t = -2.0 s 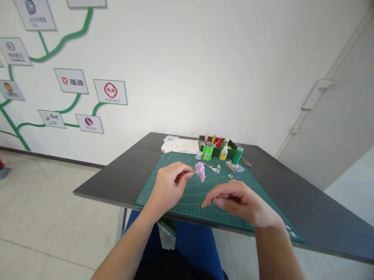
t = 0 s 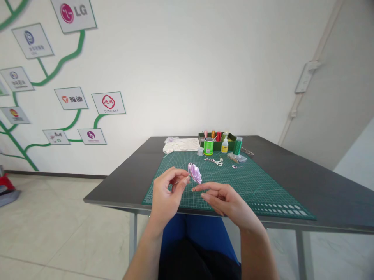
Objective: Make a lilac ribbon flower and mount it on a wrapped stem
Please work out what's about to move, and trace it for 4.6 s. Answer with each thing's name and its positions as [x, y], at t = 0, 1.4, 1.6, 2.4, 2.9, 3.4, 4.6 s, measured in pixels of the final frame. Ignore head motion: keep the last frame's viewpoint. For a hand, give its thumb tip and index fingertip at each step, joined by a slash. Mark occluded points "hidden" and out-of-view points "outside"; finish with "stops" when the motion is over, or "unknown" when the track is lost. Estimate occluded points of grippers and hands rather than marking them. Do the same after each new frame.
lilac ribbon flower on wire stem: [195, 173] [201, 175] [204, 176] [203, 181] [199, 177] [204, 180] [209, 187]
left hand: [188, 177]/[190, 180] [193, 176]/[196, 181] [195, 179]/[199, 185] [192, 180]/[197, 184] [188, 177]/[193, 182] [192, 179]/[197, 183] [197, 187]/[203, 190]
right hand: [199, 192]/[191, 194] [207, 191]/[195, 194] [211, 183]/[198, 190] [200, 178]/[194, 183] [199, 201]/[188, 202] [195, 210]/[185, 212] [206, 175]/[196, 179]

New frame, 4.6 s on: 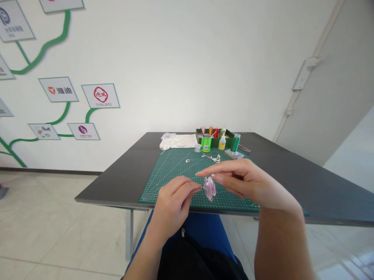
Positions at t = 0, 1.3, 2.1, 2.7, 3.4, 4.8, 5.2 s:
lilac ribbon flower on wire stem: [209, 187] [209, 188] [202, 180] [193, 173] [192, 171] [202, 177] [200, 177]
left hand: [197, 187]/[203, 191] [192, 185]/[201, 190] [191, 179]/[195, 185] [194, 179]/[190, 178] [191, 177]/[187, 176] [194, 182]/[195, 188] [191, 181]/[193, 189]
right hand: [207, 176]/[196, 179] [214, 172]/[200, 175] [207, 191]/[196, 197] [214, 193]/[200, 184] [194, 188]/[190, 174] [203, 191]/[196, 194] [203, 208]/[191, 208]

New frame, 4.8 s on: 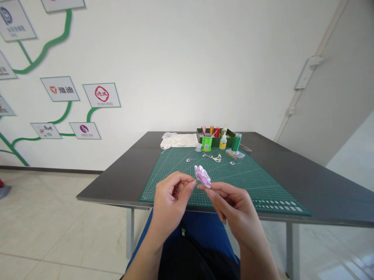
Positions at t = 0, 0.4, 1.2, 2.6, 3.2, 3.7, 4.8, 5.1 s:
lilac ribbon flower on wire stem: [202, 177] [201, 176] [208, 184] [204, 177] [208, 182] [214, 189] [193, 172] [190, 170]
left hand: [194, 181]/[196, 187] [191, 180]/[194, 188] [197, 185]/[201, 195] [193, 179]/[199, 183] [196, 182]/[201, 187] [200, 188]/[206, 191] [195, 178]/[191, 177] [192, 176]/[187, 175]
right hand: [203, 190]/[197, 193] [203, 207]/[191, 207] [216, 198]/[206, 203] [206, 196]/[201, 202] [218, 207]/[204, 209] [210, 174]/[197, 175] [210, 185]/[196, 179] [215, 172]/[220, 166]

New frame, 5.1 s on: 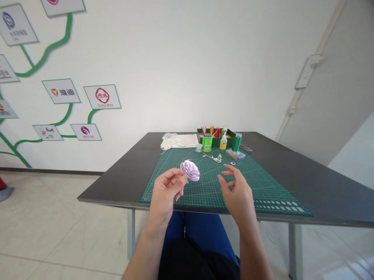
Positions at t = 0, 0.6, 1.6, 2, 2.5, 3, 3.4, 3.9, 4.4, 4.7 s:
lilac ribbon flower on wire stem: [190, 170] [197, 173] [201, 173] [202, 175] [203, 178] [207, 184] [199, 178] [198, 176] [205, 183] [206, 184]
left hand: [192, 176]/[187, 175] [190, 176]/[188, 178] [192, 177]/[194, 180] [195, 180]/[197, 186] [191, 180]/[197, 187] [193, 187]/[201, 189] [187, 181]/[193, 186] [188, 179]/[192, 186] [193, 185]/[199, 191] [192, 185]/[198, 191]
right hand: [215, 172]/[220, 166] [191, 183]/[188, 188] [205, 184]/[199, 191] [210, 183]/[201, 187] [212, 196]/[202, 205] [202, 165]/[192, 171] [201, 189]/[195, 192] [211, 215]/[203, 218] [199, 173]/[189, 175] [197, 171]/[188, 174]

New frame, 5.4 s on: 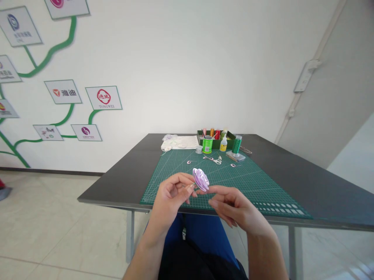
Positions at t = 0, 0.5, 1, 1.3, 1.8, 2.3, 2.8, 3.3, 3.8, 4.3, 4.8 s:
lilac ribbon flower on wire stem: [200, 180] [193, 171] [193, 168] [189, 167] [195, 171] [196, 174] [205, 181] [209, 185] [213, 191] [206, 183] [211, 184]
left hand: [197, 184]/[194, 192] [194, 180]/[192, 183] [196, 179]/[191, 179] [191, 177]/[187, 178] [195, 182]/[194, 184] [195, 182]/[192, 187] [196, 185]/[199, 192] [194, 189]/[203, 193] [193, 193]/[205, 195] [189, 187]/[197, 190] [192, 191]/[203, 195]
right hand: [206, 200]/[194, 195] [213, 199]/[200, 188] [211, 198]/[202, 189] [214, 189]/[207, 190] [203, 197]/[196, 183] [211, 198]/[197, 202] [210, 215]/[194, 216] [224, 194]/[207, 200] [207, 166]/[197, 169] [211, 210]/[201, 220] [216, 201]/[195, 203]

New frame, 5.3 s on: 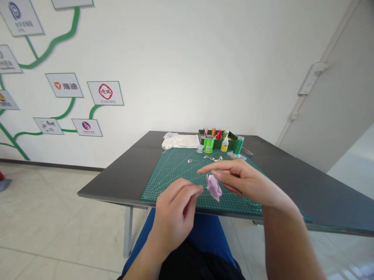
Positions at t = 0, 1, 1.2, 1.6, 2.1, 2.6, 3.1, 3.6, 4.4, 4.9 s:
lilac ribbon flower on wire stem: [214, 187] [199, 175] [195, 171] [200, 173] [203, 178] [206, 179] [209, 184] [213, 188] [208, 184] [208, 186]
left hand: [195, 191]/[204, 194] [197, 182]/[195, 181] [195, 179]/[191, 182] [195, 178]/[195, 179] [190, 178]/[194, 184] [191, 181]/[196, 187] [194, 184]/[201, 190] [197, 187]/[202, 194] [193, 183]/[198, 191] [193, 184]/[198, 191]
right hand: [206, 174]/[196, 177] [222, 193]/[204, 183] [222, 182]/[214, 171] [207, 194]/[206, 167] [213, 201]/[197, 195] [209, 212]/[193, 208] [216, 206]/[194, 204] [207, 170]/[196, 172] [213, 217]/[194, 220] [211, 178]/[194, 178]

